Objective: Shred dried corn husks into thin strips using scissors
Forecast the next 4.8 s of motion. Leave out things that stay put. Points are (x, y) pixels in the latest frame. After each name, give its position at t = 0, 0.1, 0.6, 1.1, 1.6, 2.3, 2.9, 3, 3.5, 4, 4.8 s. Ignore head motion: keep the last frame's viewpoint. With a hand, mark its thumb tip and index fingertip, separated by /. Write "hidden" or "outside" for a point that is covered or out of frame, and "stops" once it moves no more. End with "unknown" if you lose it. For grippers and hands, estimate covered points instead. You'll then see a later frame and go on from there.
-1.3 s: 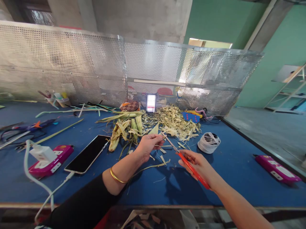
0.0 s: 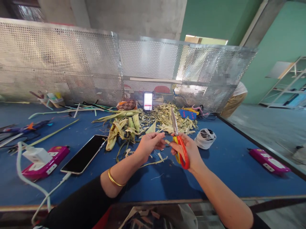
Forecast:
red and yellow handled scissors: (178, 141) (179, 140) (170, 143) (187, 153) (187, 159) (193, 166) (190, 167) stops
thin binding strip: (166, 141) (166, 139) (165, 141) (162, 135) (164, 138) (157, 135) (160, 139) (160, 139) (167, 141) (179, 149) (174, 142)
left hand: (167, 136)/(166, 139) (166, 135)/(165, 141) (166, 139)/(164, 142) (167, 136)/(164, 139) (168, 140)/(166, 144) (159, 135)/(158, 137) (164, 136)/(161, 141) (164, 136)/(161, 141) (168, 137)/(167, 141) (180, 146)/(180, 148) (174, 141)/(173, 143)
right hand: (168, 144)/(172, 136) (168, 141)/(173, 134) (163, 143)/(167, 135) (179, 160)/(178, 145) (179, 162)/(176, 149) (195, 170)/(187, 159) (192, 142)/(191, 145) (189, 141)/(189, 144) (193, 141)/(188, 141) (179, 162)/(175, 161) (202, 140)/(201, 130)

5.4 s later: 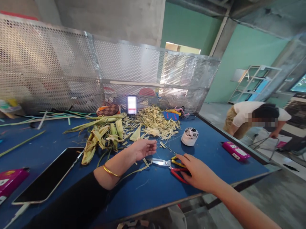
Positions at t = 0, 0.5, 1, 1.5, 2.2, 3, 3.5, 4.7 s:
red and yellow handled scissors: (175, 166) (204, 173) (197, 163) (187, 155) (191, 158) stops
thin binding strip: (156, 142) (157, 142) (157, 142) (158, 143) (162, 151) (149, 138) (145, 144) (129, 132)
left hand: (157, 141)/(156, 143) (156, 141)/(156, 142) (156, 141)/(156, 143) (159, 142)/(158, 146) (165, 149)/(162, 153) (148, 141)/(146, 145) (148, 144)/(147, 148) (132, 131)/(133, 134)
right hand: (185, 171)/(175, 157) (200, 174)/(194, 169) (194, 155)/(189, 164) (181, 153)/(184, 156) (161, 154)/(162, 155) (157, 143)/(155, 138) (147, 143)/(146, 145) (150, 148)/(148, 150)

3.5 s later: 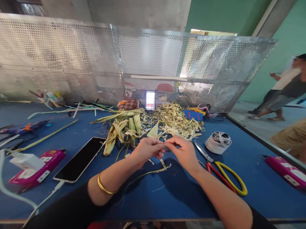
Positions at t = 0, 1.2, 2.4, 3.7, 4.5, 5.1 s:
thin binding strip: (164, 144) (148, 129) (162, 143) (166, 145) hidden hidden
small folded corn husk piece: hidden (159, 148) (162, 141) (165, 144) stops
left hand: (167, 146)/(166, 149) (151, 129)/(152, 131) (162, 139)/(162, 141) (168, 143)/(168, 145) (168, 144)/(168, 147) (170, 146)/(171, 147)

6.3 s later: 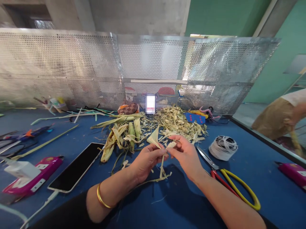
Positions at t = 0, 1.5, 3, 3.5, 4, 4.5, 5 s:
thin binding strip: hidden hidden (168, 152) hidden hidden hidden (159, 151)
small folded corn husk piece: (165, 149) (164, 155) (160, 151) (161, 151) (160, 153) (167, 155) (155, 144)
left hand: (168, 151)/(165, 150) (169, 155)/(167, 157) (163, 148)/(164, 150) (163, 151)/(162, 153) (165, 154)/(164, 156) (172, 157)/(169, 158) (158, 146)/(158, 151)
right hand: (167, 148)/(169, 139) (167, 149)/(171, 157) (172, 149)/(176, 153) (166, 149)/(168, 151) (166, 149)/(165, 154) (165, 151)/(169, 156) (161, 156)/(162, 164)

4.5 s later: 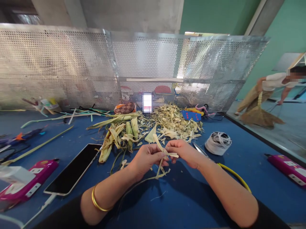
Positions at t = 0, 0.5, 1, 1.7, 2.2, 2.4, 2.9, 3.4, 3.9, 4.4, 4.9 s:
thin binding strip: hidden (157, 149) (170, 155) (168, 154) (166, 153) hidden hidden hidden hidden hidden (158, 151)
small folded corn husk piece: (164, 153) (153, 142) (163, 151) (154, 143) (161, 149) (166, 153) (162, 149) (152, 147) (160, 149) (166, 151) (154, 141)
left hand: (169, 154)/(167, 156) (156, 144)/(156, 149) (165, 154)/(165, 161) (158, 141)/(158, 145) (165, 154)/(165, 158) (170, 155)/(168, 158) (166, 149)/(165, 150) (158, 144)/(158, 148) (162, 157)/(164, 158) (166, 157)/(170, 160) (158, 144)/(158, 145)
right hand: (162, 149)/(167, 154) (159, 154)/(160, 162) (166, 143)/(169, 148) (162, 150)/(163, 155) (165, 144)/(164, 148) (164, 145)/(165, 148) (160, 151)/(163, 156) (164, 154)/(160, 156) (164, 146)/(163, 148) (162, 148)/(165, 153) (160, 150)/(163, 156)

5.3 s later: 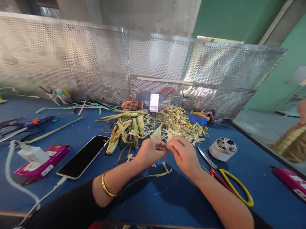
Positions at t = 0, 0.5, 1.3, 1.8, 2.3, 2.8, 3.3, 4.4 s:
small folded corn husk piece: (166, 147) (171, 148) (172, 152) (161, 142) (164, 143) (169, 151) (163, 147) (164, 146)
left hand: (165, 152)/(168, 154) (174, 151)/(173, 152) (175, 154)/(171, 153) (163, 146)/(161, 147) (167, 143)/(164, 144) (173, 152)/(169, 152) (164, 150)/(162, 150) (167, 151)/(167, 152)

